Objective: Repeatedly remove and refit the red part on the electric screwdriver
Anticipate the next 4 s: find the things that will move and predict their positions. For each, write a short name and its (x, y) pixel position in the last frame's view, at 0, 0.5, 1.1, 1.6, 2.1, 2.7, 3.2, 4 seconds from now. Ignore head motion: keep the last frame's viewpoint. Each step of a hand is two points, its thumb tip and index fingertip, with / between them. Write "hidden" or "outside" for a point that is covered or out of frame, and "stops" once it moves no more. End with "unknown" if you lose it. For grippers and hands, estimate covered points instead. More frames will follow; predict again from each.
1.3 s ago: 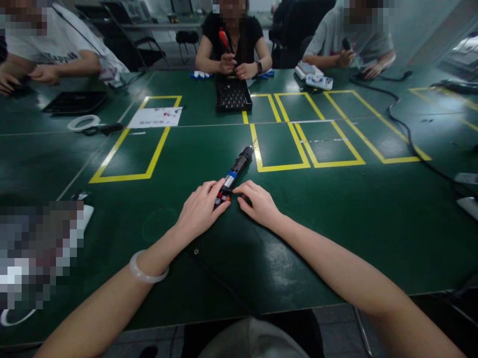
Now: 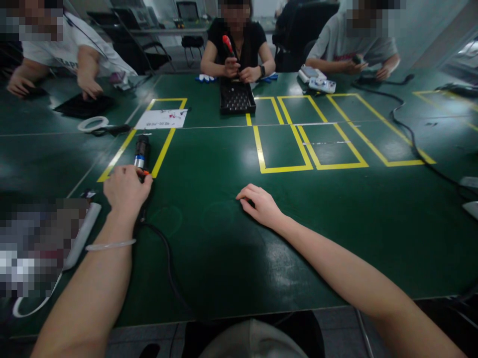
black electric screwdriver with blue label: (140, 159) (140, 159) (140, 159) (140, 159) (141, 159) (167, 161) (229, 175) (235, 177)
small red part: (143, 173) (215, 185) (235, 204) (235, 203) (236, 201) (239, 198) (238, 197) (230, 200)
left hand: (152, 175)/(140, 174) (214, 187)/(218, 182) (233, 209)/(237, 191) (231, 206)/(235, 190) (158, 177)/(137, 166) (176, 184)/(163, 171) (225, 204)/(222, 182) (232, 207)/(228, 184)
right hand: (243, 201)/(237, 202) (242, 201)/(236, 201) (237, 208)/(236, 207) (236, 209)/(234, 203) (238, 206)/(235, 201) (239, 203)/(237, 198) (238, 202)/(237, 199) (235, 204)/(232, 203)

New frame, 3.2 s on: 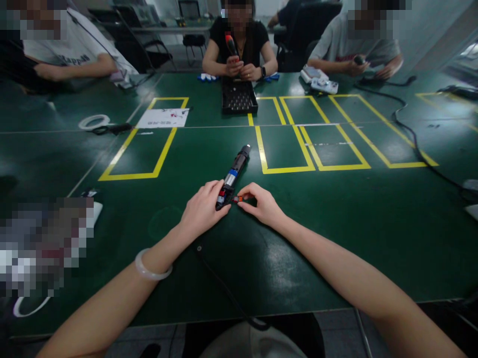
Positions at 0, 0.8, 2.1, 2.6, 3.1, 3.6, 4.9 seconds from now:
black electric screwdriver with blue label: (232, 175) (238, 178) (170, 159) (145, 158) stops
small red part: (240, 198) (232, 200) (170, 178) (148, 175) (148, 176) (178, 170) (226, 192)
left hand: (227, 204)/(224, 182) (235, 207)/(230, 184) (177, 176)/(164, 164) (154, 177)/(139, 166) (155, 180)/(144, 176) (182, 176)/(181, 172) (225, 197)/(225, 186)
right hand: (240, 203)/(239, 199) (237, 205)/(234, 204) (244, 201)/(239, 204) (245, 197)/(240, 197) (241, 185)/(238, 189) (237, 180)/(236, 184) (227, 197)/(227, 192)

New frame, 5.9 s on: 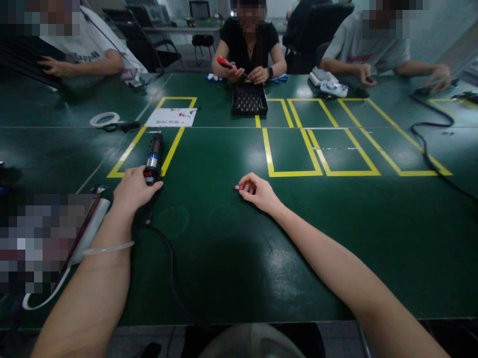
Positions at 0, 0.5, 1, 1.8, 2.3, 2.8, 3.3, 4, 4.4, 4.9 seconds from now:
black electric screwdriver with blue label: (153, 159) (211, 165) (229, 174) (229, 173) (207, 162) (148, 156) stops
small red part: (240, 187) (236, 192) (235, 196) (230, 194) (201, 183) (148, 174) (151, 174) (230, 191) (233, 195) (233, 195)
left hand: (164, 181)/(146, 168) (209, 194)/(204, 174) (226, 205)/(224, 182) (227, 198)/(222, 179) (206, 184)/(198, 167) (156, 174)/(140, 164) (159, 176)/(146, 174) (228, 195)/(232, 189) (231, 198)/(231, 182) (229, 199)/(231, 185)
right hand: (240, 192)/(241, 187) (237, 197)/(239, 194) (234, 201)/(237, 198) (237, 199)/(230, 195) (237, 196)/(233, 195) (238, 195)/(235, 196) (238, 194)/(235, 197) (235, 196)/(233, 195) (235, 199)/(233, 197) (233, 201)/(232, 196)

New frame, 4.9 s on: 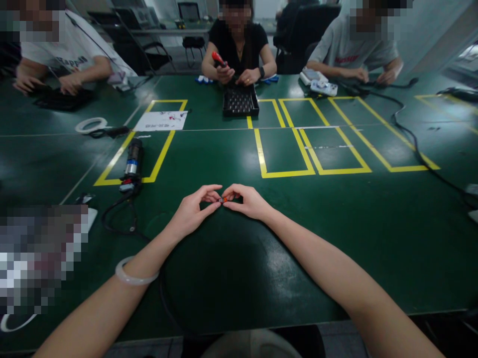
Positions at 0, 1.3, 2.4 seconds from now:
black electric screwdriver with blue label: (132, 164) (154, 164) (225, 179)
left hand: (220, 204)/(222, 188) (167, 186)/(148, 176) (222, 208)/(220, 185)

